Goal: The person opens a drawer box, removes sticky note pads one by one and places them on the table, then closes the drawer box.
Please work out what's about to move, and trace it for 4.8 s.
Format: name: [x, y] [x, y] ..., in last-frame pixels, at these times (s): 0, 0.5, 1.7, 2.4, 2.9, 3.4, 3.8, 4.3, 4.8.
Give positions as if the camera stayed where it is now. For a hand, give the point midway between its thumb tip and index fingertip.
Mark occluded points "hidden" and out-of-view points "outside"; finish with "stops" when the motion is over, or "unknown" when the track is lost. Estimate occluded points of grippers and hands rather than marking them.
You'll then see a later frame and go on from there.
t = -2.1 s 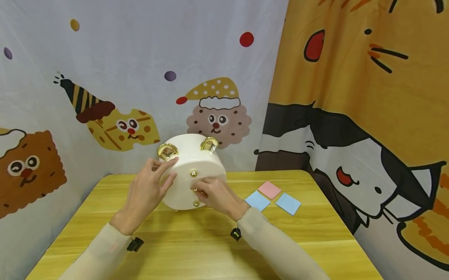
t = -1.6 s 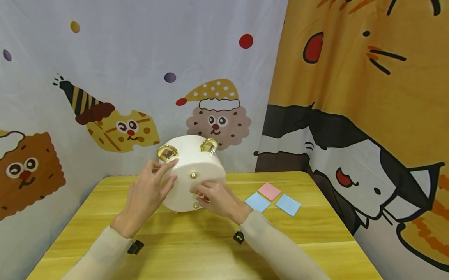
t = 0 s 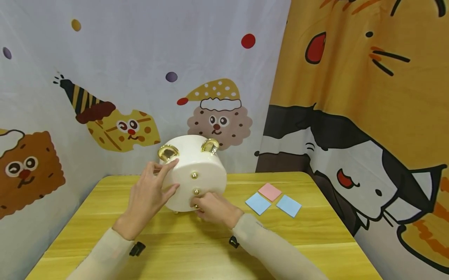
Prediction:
white rounded drawer with gold knob: [196, 206] [196, 206] [197, 207] [198, 210] [198, 212] [198, 214] [198, 217] [199, 219] [199, 221]
right hand: [196, 211] [198, 209] [198, 214] [199, 221] [203, 226] [204, 230] [206, 235] [208, 238] [209, 244]

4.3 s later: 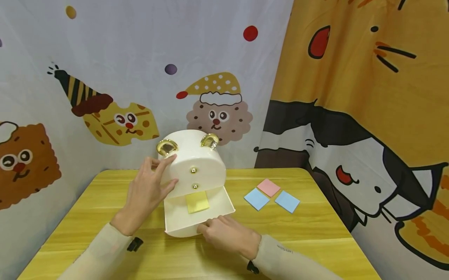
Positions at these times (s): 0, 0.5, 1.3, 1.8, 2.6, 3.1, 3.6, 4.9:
yellow sticky note pad: [197, 203] [197, 203] [197, 203] [197, 203] [197, 203] [197, 203] [197, 203] [200, 213]
right hand: [207, 234] [208, 240] [207, 245] [205, 250] [204, 242] [202, 225] [199, 216] [195, 220]

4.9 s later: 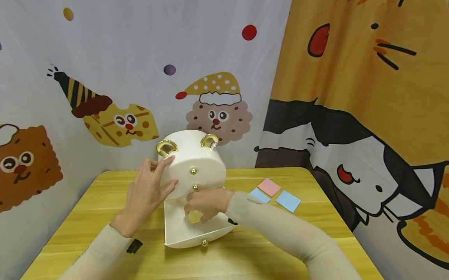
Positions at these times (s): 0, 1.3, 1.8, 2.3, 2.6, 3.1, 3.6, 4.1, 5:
yellow sticky note pad: [198, 213] [197, 219] [198, 218] [197, 216] [199, 215] [202, 213] [207, 209] [214, 206] [224, 204]
right hand: [195, 221] [196, 224] [195, 223] [195, 222] [196, 221] [199, 219] [205, 214] [211, 210] [221, 208]

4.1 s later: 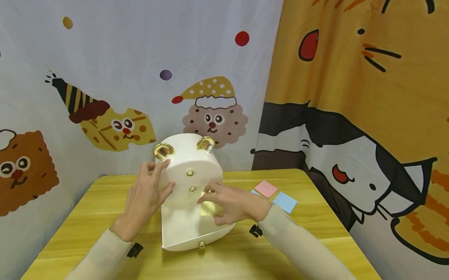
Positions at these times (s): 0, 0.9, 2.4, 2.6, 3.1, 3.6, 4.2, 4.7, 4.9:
yellow sticky note pad: [210, 207] [220, 204] [243, 205] [247, 205] [253, 206] [259, 206] [263, 210] [267, 211] [267, 211]
right hand: [208, 211] [218, 209] [242, 208] [245, 208] [251, 208] [257, 209] [263, 212] [265, 213] [266, 214]

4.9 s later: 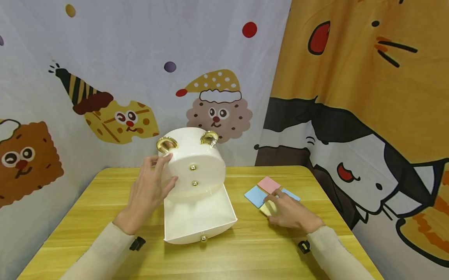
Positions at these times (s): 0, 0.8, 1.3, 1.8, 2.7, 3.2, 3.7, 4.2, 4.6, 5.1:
right hand: [269, 211] [269, 211] [271, 211] [270, 211] [255, 207] [243, 215] [233, 224] [225, 230] [217, 238] [210, 243]

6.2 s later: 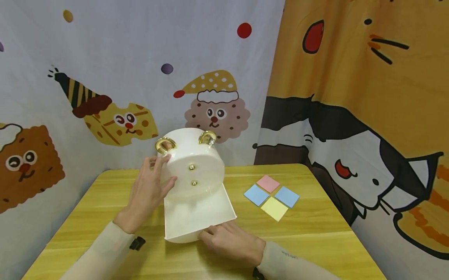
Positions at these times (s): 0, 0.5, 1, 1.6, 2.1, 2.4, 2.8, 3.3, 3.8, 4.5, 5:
white rounded drawer with gold knob: [199, 216] [198, 214] [198, 212] [198, 208] [197, 206] [196, 204] [196, 201] [195, 199] stops
right hand: [208, 242] [205, 236] [203, 231] [203, 224] [203, 218] [201, 214] [199, 212] [197, 206] [197, 202] stops

